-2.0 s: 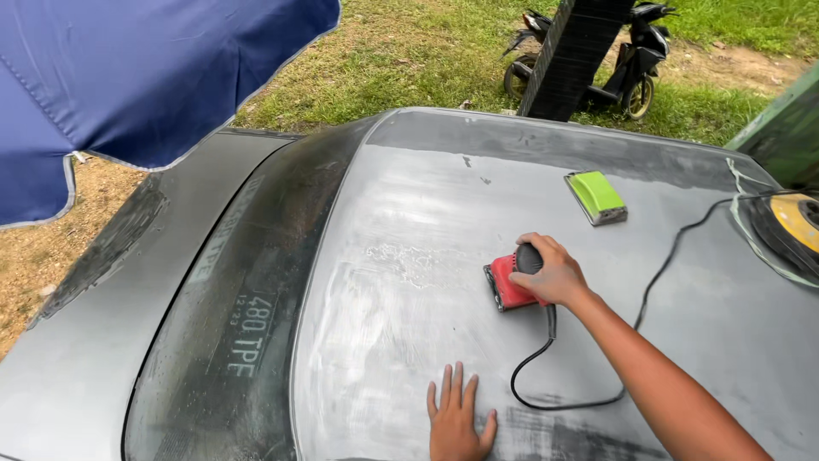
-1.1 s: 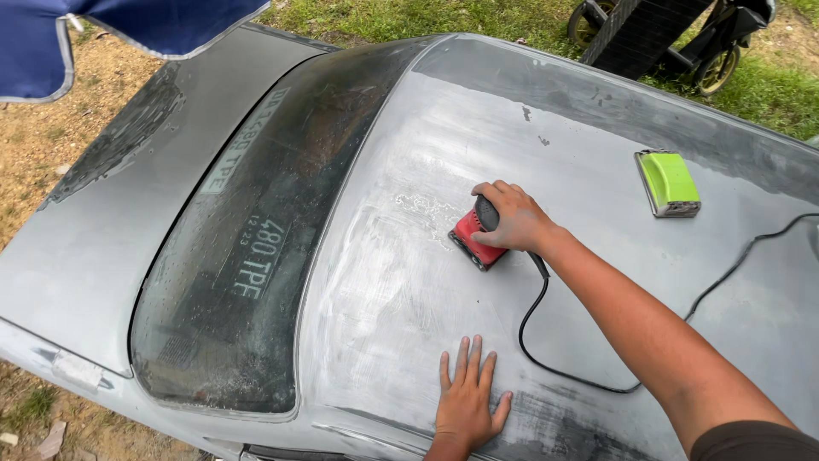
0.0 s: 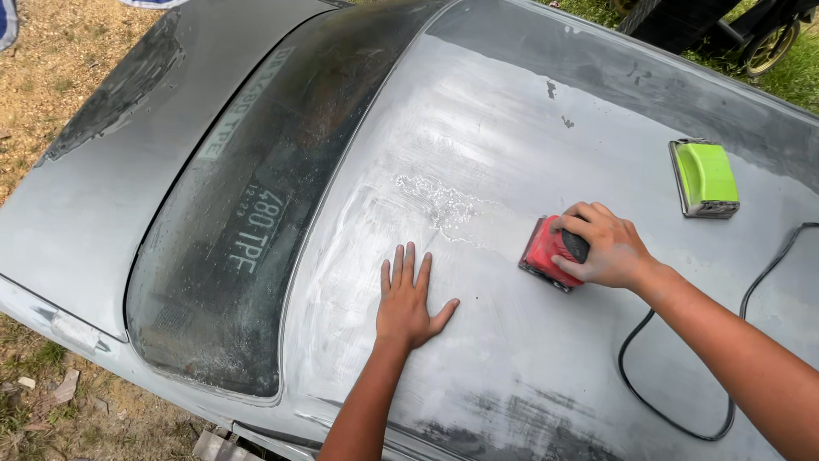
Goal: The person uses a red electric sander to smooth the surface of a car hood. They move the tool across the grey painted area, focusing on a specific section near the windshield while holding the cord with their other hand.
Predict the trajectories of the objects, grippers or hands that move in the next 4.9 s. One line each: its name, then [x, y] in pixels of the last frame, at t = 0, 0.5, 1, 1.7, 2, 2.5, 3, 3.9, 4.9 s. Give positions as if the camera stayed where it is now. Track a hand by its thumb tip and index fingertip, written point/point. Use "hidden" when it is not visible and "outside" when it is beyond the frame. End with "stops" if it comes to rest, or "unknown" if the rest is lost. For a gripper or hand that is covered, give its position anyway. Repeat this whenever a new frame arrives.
red and black corded electric sander: [558, 250] [448, 211] [563, 258] [473, 223] [544, 253] [442, 204] [463, 222] [455, 193] [445, 213]
left hand: [460, 300]/[428, 256] [451, 290]/[407, 248] [453, 292]/[411, 246] [446, 287]/[407, 245] stops
right hand: [560, 262]/[557, 233] [445, 215]/[438, 186] [568, 268]/[567, 245] [473, 232]/[471, 200] [551, 266]/[549, 238] [438, 201]/[443, 175] [463, 223]/[465, 196] [451, 192]/[456, 161] [441, 214]/[443, 184]

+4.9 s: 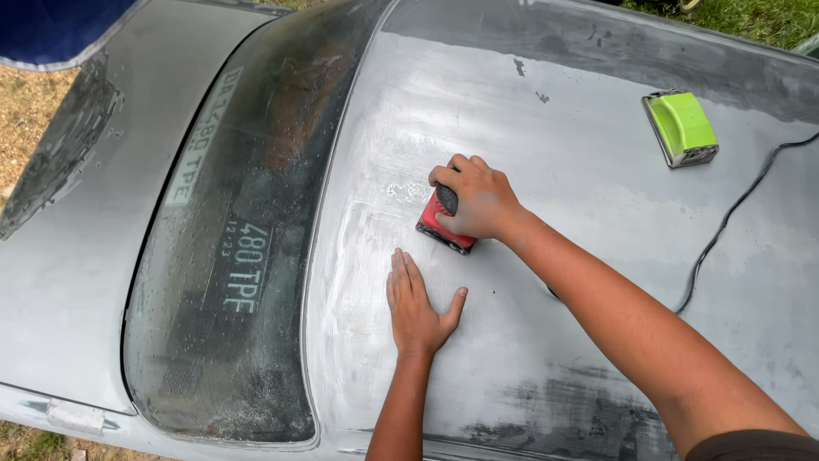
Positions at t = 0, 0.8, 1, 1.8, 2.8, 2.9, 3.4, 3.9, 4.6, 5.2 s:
red and black corded electric sander: [445, 216] [424, 212] [448, 216] [374, 186] [436, 192] [434, 178] [442, 181] [438, 194] [432, 185] [441, 204]
right hand: [442, 219]/[438, 188] [419, 216]/[410, 186] [447, 223]/[438, 187] [366, 187]/[362, 153] [434, 193]/[430, 159] [431, 174]/[431, 143] [442, 179]/[439, 147] [433, 190]/[436, 162] [429, 176]/[442, 146] [439, 207]/[446, 174]

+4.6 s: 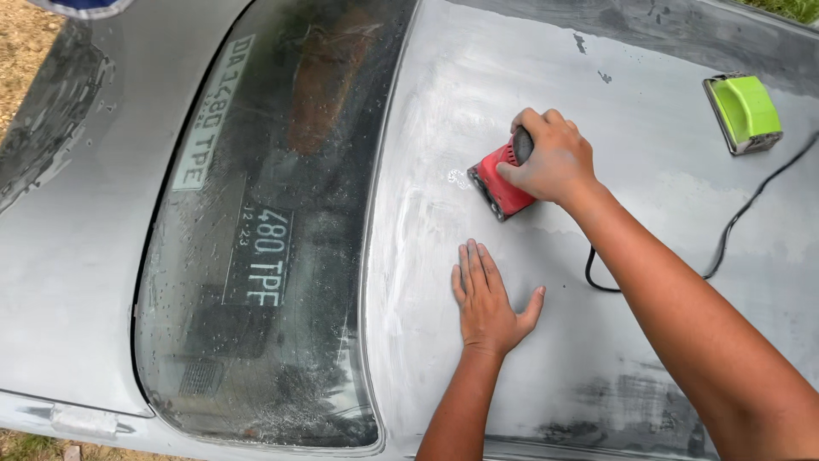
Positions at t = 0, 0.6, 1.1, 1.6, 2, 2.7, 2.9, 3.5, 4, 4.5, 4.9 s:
red and black corded electric sander: [507, 174] [523, 196] [479, 163] [514, 224] [504, 215] [497, 188] [492, 147] [499, 123] [500, 139] [481, 138] [498, 141]
left hand: [540, 291]/[480, 248] [544, 291]/[480, 248] [546, 292]/[478, 247] [521, 297]/[463, 248] [504, 203]/[493, 187] [480, 180]/[489, 166] [476, 130]/[487, 125] [480, 98]/[495, 99] [483, 116]/[498, 115] [461, 118]/[476, 114] [477, 118]/[492, 112]
right hand: [506, 164]/[521, 131] [521, 200]/[529, 163] [473, 159]/[477, 126] [499, 207]/[528, 186] [492, 208]/[491, 188] [487, 183]/[491, 166] [479, 135]/[482, 123] [485, 104]/[488, 95] [482, 120]/[491, 115] [472, 115]/[475, 109] [486, 111]/[489, 110]

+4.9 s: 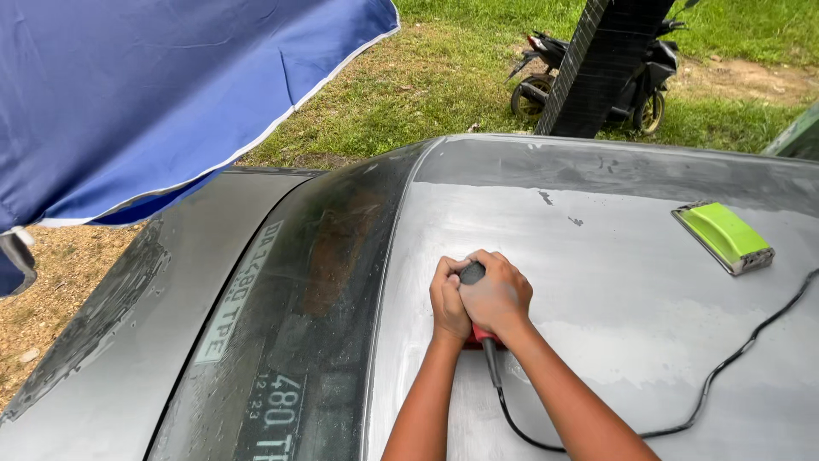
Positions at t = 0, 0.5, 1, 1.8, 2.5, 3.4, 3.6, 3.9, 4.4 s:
red and black corded electric sander: [477, 297] [469, 292] [471, 299] [483, 272] [471, 280] [505, 288] [505, 300] [502, 289] [469, 280]
left hand: [455, 279]/[469, 271] [448, 270]/[461, 266] [448, 275]/[462, 268] [460, 252]/[475, 247] [446, 259]/[462, 252] [482, 265]/[497, 258] [482, 278]/[498, 269] [481, 268]/[497, 258] [446, 256]/[464, 248]
right hand: [458, 274]/[463, 272] [448, 268]/[457, 267] [448, 274]/[458, 271] [463, 251]/[470, 249] [450, 259]/[458, 258] [483, 266]/[493, 263] [483, 278]/[493, 273] [482, 266]/[493, 261] [449, 258]/[460, 258]

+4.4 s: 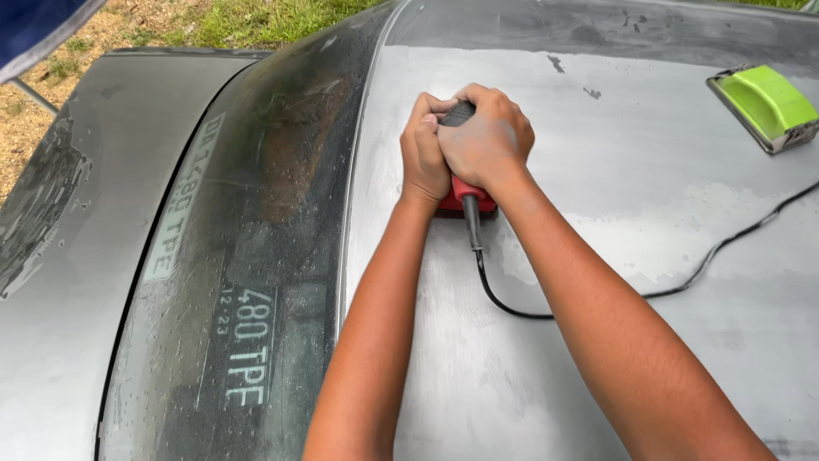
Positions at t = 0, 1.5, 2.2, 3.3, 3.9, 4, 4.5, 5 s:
red and black corded electric sander: [461, 152] [447, 174] [446, 152] [456, 150] [619, 360] [676, 423] [683, 357] [727, 217]
left hand: [430, 120]/[454, 111] [412, 145]/[434, 134] [410, 123]/[431, 115] [424, 122]/[444, 115] [598, 350]/[597, 327] [669, 416]/[654, 383] [789, 383]/[658, 305] outside/[754, 163]
right hand: [435, 120]/[449, 122] [415, 147]/[432, 134] [415, 122]/[424, 116] [426, 122]/[443, 115] [582, 342]/[584, 308] [640, 400]/[628, 368] [640, 343]/[649, 309] [665, 217]/[679, 190]

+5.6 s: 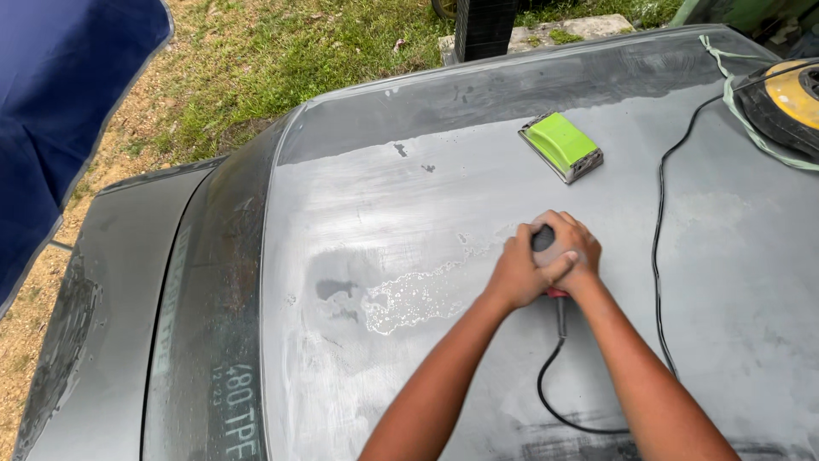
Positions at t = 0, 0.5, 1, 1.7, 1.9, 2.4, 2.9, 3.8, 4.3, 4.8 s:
red and black corded electric sander: [546, 255] [371, 296] [356, 298] [520, 280] [465, 291] [402, 297] [535, 277] [442, 287] [520, 276] [371, 311]
left hand: [576, 257]/[539, 230] [381, 299]/[352, 259] [370, 297]/[341, 262] [566, 250]/[508, 225] [492, 254]/[487, 243] [403, 262]/[375, 226] [539, 243]/[538, 248] [435, 255]/[438, 257] [514, 249]/[516, 245] [358, 280]/[367, 283]
right hand: [525, 251]/[536, 231] [359, 296]/[368, 279] [340, 300]/[349, 284] [498, 270]/[504, 252] [428, 289]/[430, 266] [393, 328]/[394, 276] [525, 302]/[511, 260] [442, 315]/[440, 272] [524, 304]/[504, 257] [376, 336]/[374, 299]

